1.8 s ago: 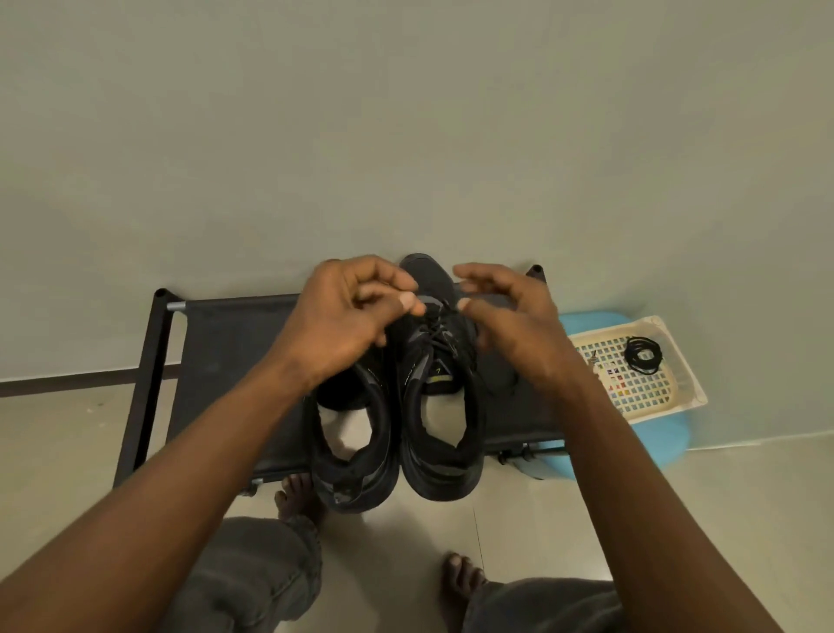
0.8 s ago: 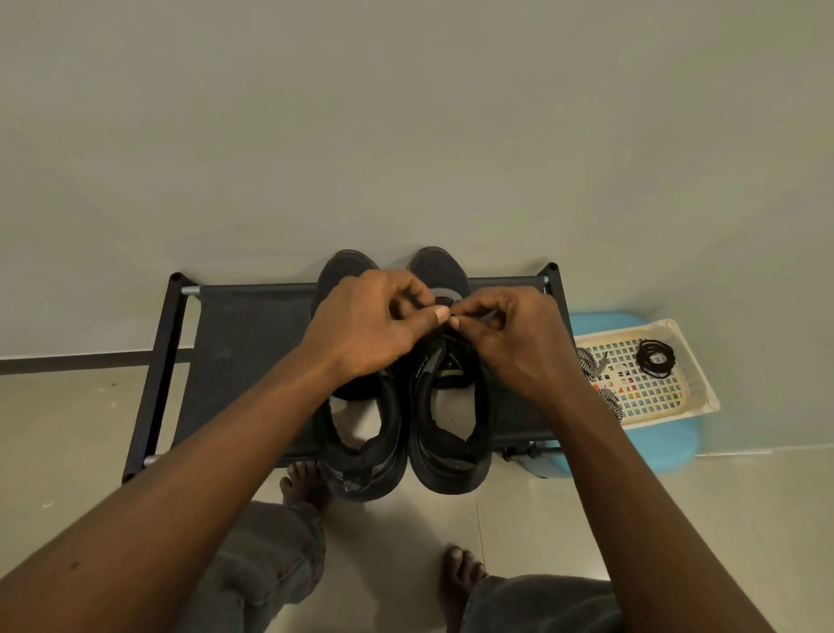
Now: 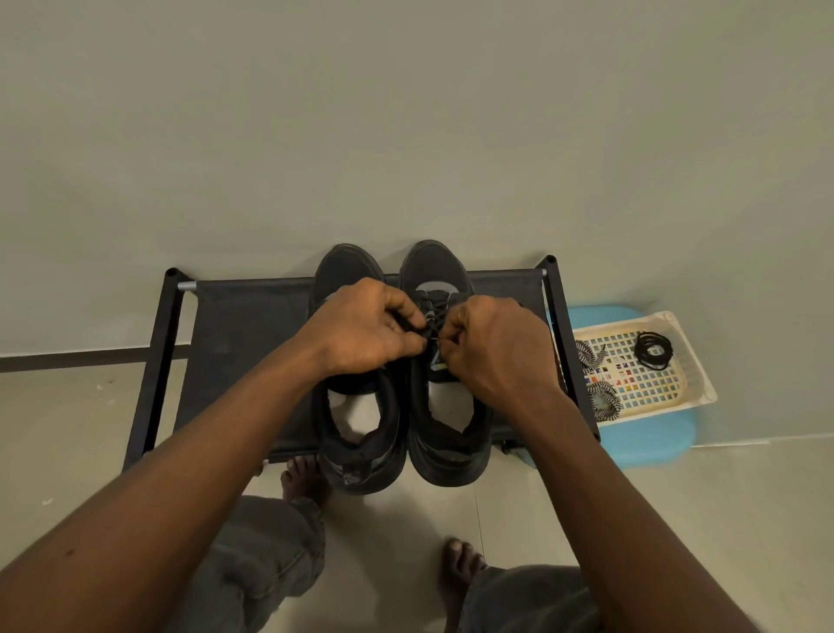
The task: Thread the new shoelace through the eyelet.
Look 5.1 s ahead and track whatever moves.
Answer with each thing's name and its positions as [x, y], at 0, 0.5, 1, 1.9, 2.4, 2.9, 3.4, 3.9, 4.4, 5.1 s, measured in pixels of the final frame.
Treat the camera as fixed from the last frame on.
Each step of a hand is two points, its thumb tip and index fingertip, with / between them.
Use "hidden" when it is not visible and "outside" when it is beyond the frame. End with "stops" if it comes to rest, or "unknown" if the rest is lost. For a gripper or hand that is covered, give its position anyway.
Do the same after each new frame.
black shoelace: [435, 324] [435, 322] [436, 318] [433, 313] [436, 315] [435, 311] [442, 313] [442, 313] [429, 315] [452, 320]
left hand: [425, 347]/[424, 331] [441, 355]/[426, 330] [422, 334]/[426, 337] [392, 266]/[400, 277] [419, 339]/[421, 343] [382, 266]/[393, 274] [430, 301]/[407, 303] [421, 306]/[413, 318] [330, 228]/[332, 225] [439, 314]/[442, 311]
right hand: [444, 333]/[448, 339] [438, 339]/[433, 345] [444, 331]/[440, 327] [444, 334]/[439, 346] [442, 338]/[445, 329] [448, 335]/[445, 339] [441, 339]/[449, 326] [447, 336]/[464, 308] [446, 337]/[466, 317] [460, 313]/[465, 300]

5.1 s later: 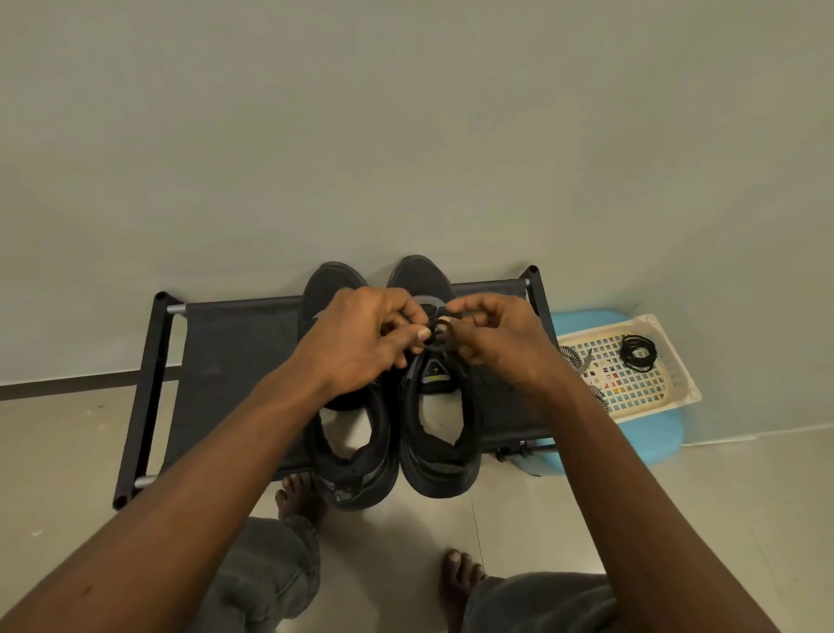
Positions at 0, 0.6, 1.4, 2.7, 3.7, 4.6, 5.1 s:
black shoelace: [437, 333] [432, 321] [440, 348] [454, 353] [460, 353] [454, 349] [470, 361]
left hand: [423, 328]/[426, 325] [397, 303]/[393, 311] [429, 344]/[437, 334] [446, 367]/[444, 358] [455, 362]/[439, 355] [467, 361]/[440, 337] [446, 381]/[423, 327]
right hand: [445, 326]/[449, 313] [467, 301]/[465, 305] [443, 375]/[451, 355] [465, 362]/[461, 352] [472, 361]/[469, 355] [470, 348]/[467, 359] [596, 314]/[581, 316]

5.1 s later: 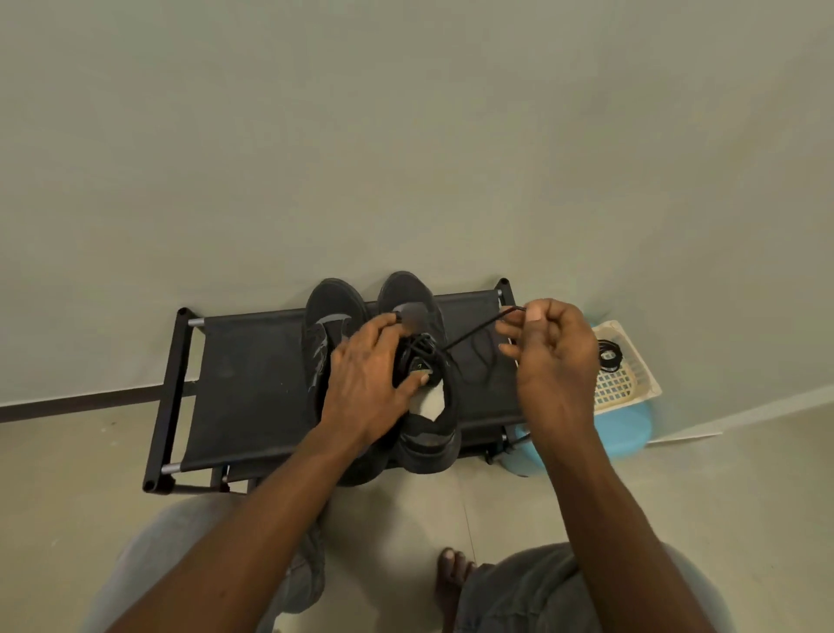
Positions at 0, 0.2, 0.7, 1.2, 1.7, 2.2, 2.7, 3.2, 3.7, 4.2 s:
black shoelace: [443, 348] [446, 349] [430, 345] [430, 344] [426, 342] [423, 340] [426, 344] [425, 345] [426, 342] [423, 304]
left hand: [428, 372]/[407, 329] [425, 396]/[400, 350] [439, 393]/[404, 337] [416, 379]/[397, 329] [414, 385]/[398, 332] [417, 370]/[399, 327] [419, 370]/[401, 329] [419, 370]/[401, 329] [423, 370]/[404, 331] [416, 319]/[427, 334]
right hand: [538, 307]/[526, 308] [547, 333]/[536, 330] [467, 323]/[461, 344] [465, 320]/[457, 327] [532, 281]/[525, 290] [457, 340]/[452, 347] [465, 354]/[470, 352] [442, 349]/[438, 350] [459, 300]/[458, 294] [486, 266]/[451, 266]

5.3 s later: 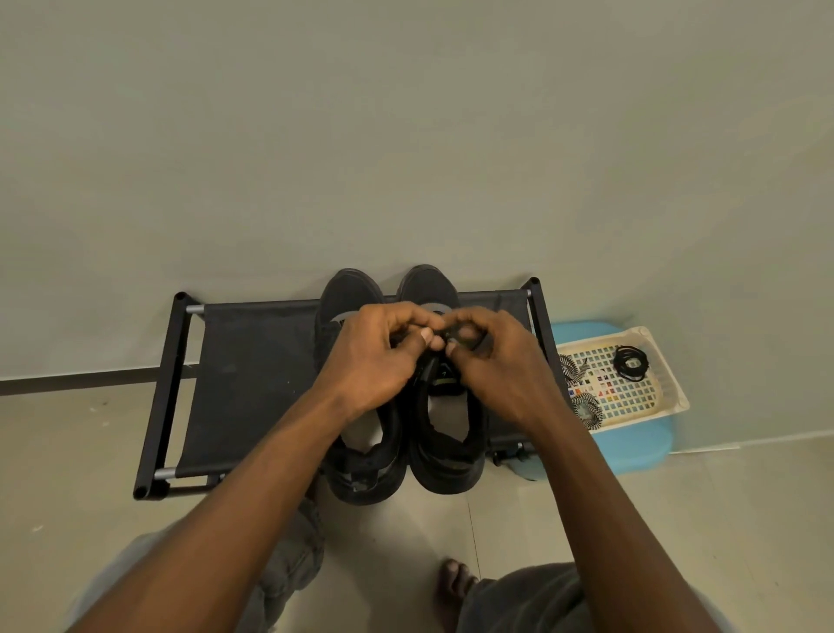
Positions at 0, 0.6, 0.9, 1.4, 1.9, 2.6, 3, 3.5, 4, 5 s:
black shoelace: [443, 339] [451, 337] [445, 344] [439, 347] [433, 350] [432, 345] [432, 345] [431, 341] [421, 342] [430, 343]
left hand: [426, 329]/[442, 324] [404, 323]/[424, 309] [435, 333]/[437, 334] [447, 369]/[417, 360] [430, 364]/[421, 362] [435, 366]/[422, 367] [438, 369]/[422, 365] [425, 356]/[423, 363] [373, 267]/[379, 276] [368, 281]/[386, 273]
right hand: [450, 342]/[441, 325] [491, 326]/[488, 339] [457, 340]/[449, 305] [458, 357]/[457, 362] [441, 363]/[440, 368] [438, 369]/[435, 368] [445, 365]/[439, 354] [437, 368]/[438, 351] [450, 357]/[445, 347] [482, 369]/[459, 348]

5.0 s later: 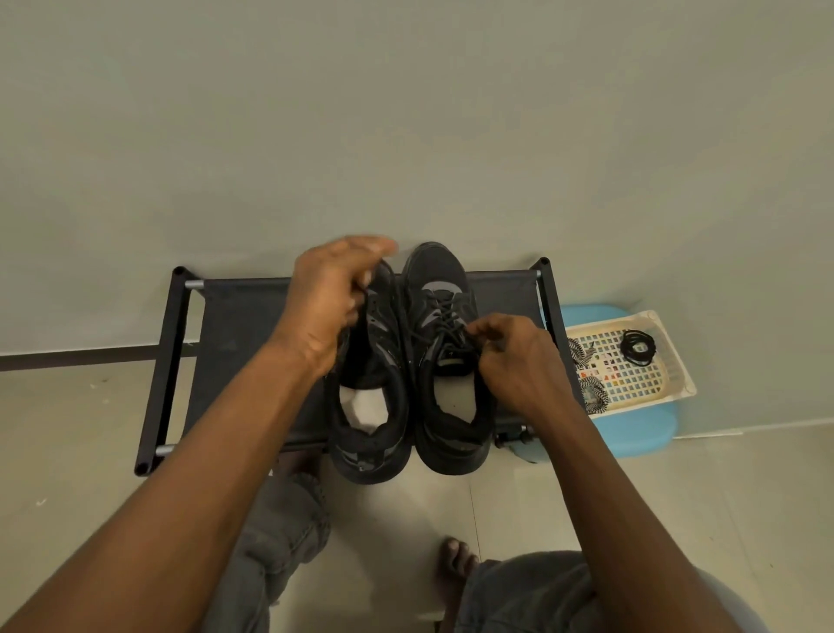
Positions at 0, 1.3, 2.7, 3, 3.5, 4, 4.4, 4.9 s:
black shoelace: [438, 321] [451, 331] [456, 305] [448, 311] [463, 308] [464, 311] [460, 306] [446, 333]
left hand: [374, 255]/[394, 248] [440, 316]/[408, 335] [446, 277]/[458, 294] [440, 286]/[440, 279] [443, 304]/[454, 280] [459, 285]/[456, 290] [346, 226]/[352, 257] [361, 298]/[338, 265]
right hand: [490, 349]/[466, 328] [472, 360]/[484, 369] [457, 318]/[448, 326] [459, 309]/[454, 303] [478, 298]/[471, 293] [478, 302]/[468, 297] [544, 254]/[532, 277] [535, 325]/[535, 308]

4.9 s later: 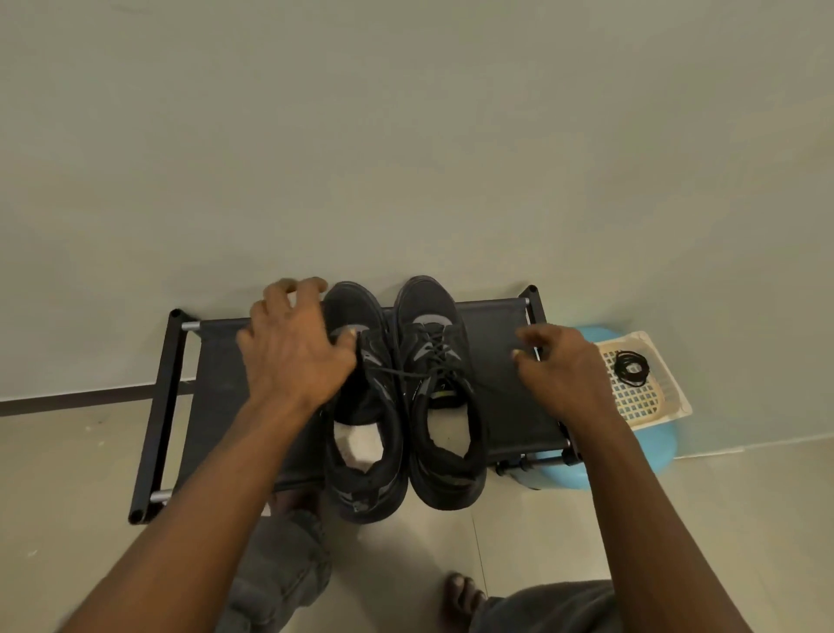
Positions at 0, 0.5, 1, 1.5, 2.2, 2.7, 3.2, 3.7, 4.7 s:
black shoelace: [434, 363] [440, 359] [436, 370] [440, 354] [441, 343] [439, 371] [436, 353] [440, 354] [448, 350]
left hand: [349, 333]/[326, 301] [420, 355]/[416, 363] [388, 370]/[372, 381] [426, 296]/[435, 322] [435, 342]/[441, 330] [448, 347]/[454, 346] [430, 331]/[427, 328] [442, 350]/[453, 346] [436, 326]/[434, 326]
right hand: [520, 352]/[520, 335] [462, 379]/[458, 365] [490, 390]/[506, 402] [462, 322]/[450, 329] [448, 349]/[445, 339] [444, 355]/[448, 348] [435, 350]/[439, 342] [445, 341]/[443, 338] [474, 348]/[460, 342]

